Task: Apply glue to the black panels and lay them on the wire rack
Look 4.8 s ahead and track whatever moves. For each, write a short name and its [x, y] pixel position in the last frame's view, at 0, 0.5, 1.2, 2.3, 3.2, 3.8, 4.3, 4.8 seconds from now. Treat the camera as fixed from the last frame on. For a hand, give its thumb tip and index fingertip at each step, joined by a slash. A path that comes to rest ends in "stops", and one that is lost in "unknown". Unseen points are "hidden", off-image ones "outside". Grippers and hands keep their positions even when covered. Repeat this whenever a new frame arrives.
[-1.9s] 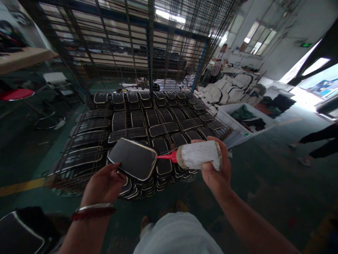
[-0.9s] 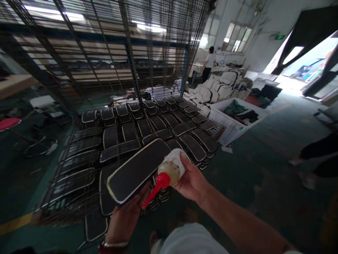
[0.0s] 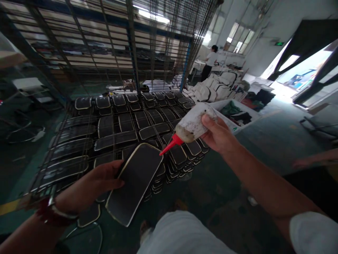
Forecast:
white glue bottle with red nozzle: [193, 124] [190, 126] [197, 124] [213, 137] [206, 141] [208, 123] [206, 126] [257, 113]
black panel with pale edging: [135, 183] [132, 185] [146, 168] [173, 152] [168, 141] [190, 149] [181, 144] [167, 126]
left hand: [122, 187]/[132, 154] [118, 189]/[128, 157] [144, 167]/[145, 149] [172, 144]/[171, 137] [162, 141]/[163, 134] [182, 145]/[182, 137] [173, 139]/[173, 130] [163, 132]/[163, 124]
right hand: [203, 116]/[196, 114] [197, 121]/[193, 110] [203, 118]/[200, 117] [220, 136]/[211, 124] [215, 131]/[206, 133] [213, 122]/[210, 116] [212, 125]/[207, 116] [267, 115]/[258, 109]

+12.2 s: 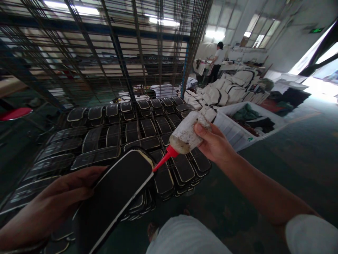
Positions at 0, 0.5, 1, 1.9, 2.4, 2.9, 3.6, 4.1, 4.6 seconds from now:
white glue bottle with red nozzle: [187, 134] [186, 130] [178, 133] [185, 127] [187, 127] [186, 135] [174, 164] [164, 200] [165, 189]
black panel with pale edging: hidden [118, 199] [130, 201] [134, 198] [136, 195] [139, 193] [131, 198] [112, 209] [92, 219]
right hand: [194, 125]/[191, 126] [192, 120]/[190, 122] [175, 132]/[179, 119] [185, 119]/[190, 121] [187, 119]/[191, 121] [187, 127]/[191, 128] [176, 160]/[176, 149] [165, 208]/[164, 171] [170, 190]/[169, 164]

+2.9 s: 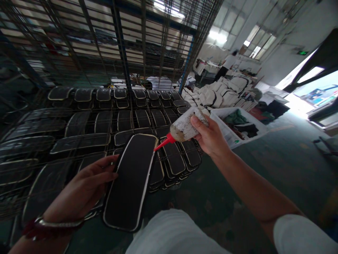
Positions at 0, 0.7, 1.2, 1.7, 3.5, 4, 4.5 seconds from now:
white glue bottle with red nozzle: [187, 126] [173, 152] [160, 186] [162, 175] hidden hidden [123, 176]
black panel with pale edging: [131, 181] [122, 185] [99, 196] [75, 205] [64, 207] [78, 197] [53, 226]
left hand: [123, 176]/[122, 158] [112, 183]/[112, 164] [81, 200]/[81, 180] [48, 226]/[28, 221] [87, 207]/[66, 230] [100, 200]/[86, 221] outside
right hand: [190, 116]/[192, 120] [176, 148]/[175, 139] [163, 193]/[161, 159] [168, 176]/[168, 151] unknown

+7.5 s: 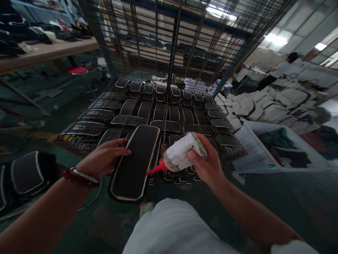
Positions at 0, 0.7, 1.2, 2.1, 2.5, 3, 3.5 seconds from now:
white glue bottle with red nozzle: [183, 153] [177, 163] [183, 154] [164, 130] [169, 128] [254, 137] [306, 195]
black panel with pale edging: [136, 162] [128, 159] [133, 159] [140, 159] [137, 161] [168, 134] [184, 120]
left hand: [135, 154]/[137, 144] [126, 153]/[125, 144] unknown
right hand: [187, 153]/[188, 136] [180, 165]/[182, 141] [187, 155]/[189, 135] [166, 127]/[167, 122] [169, 130]/[176, 113] [262, 136]/[256, 131] [319, 204]/[313, 191]

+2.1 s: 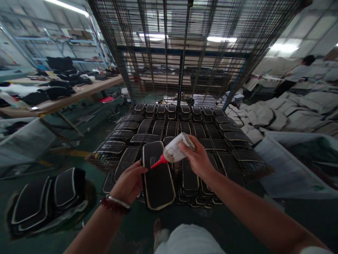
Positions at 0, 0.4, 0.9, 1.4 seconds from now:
white glue bottle with red nozzle: [177, 148] [182, 146] [274, 151] outside
black panel with pale edging: [158, 175] [155, 176] [181, 150] [195, 136]
right hand: [179, 145]/[180, 140] [182, 149]/[187, 132] [283, 150]/[275, 144] outside

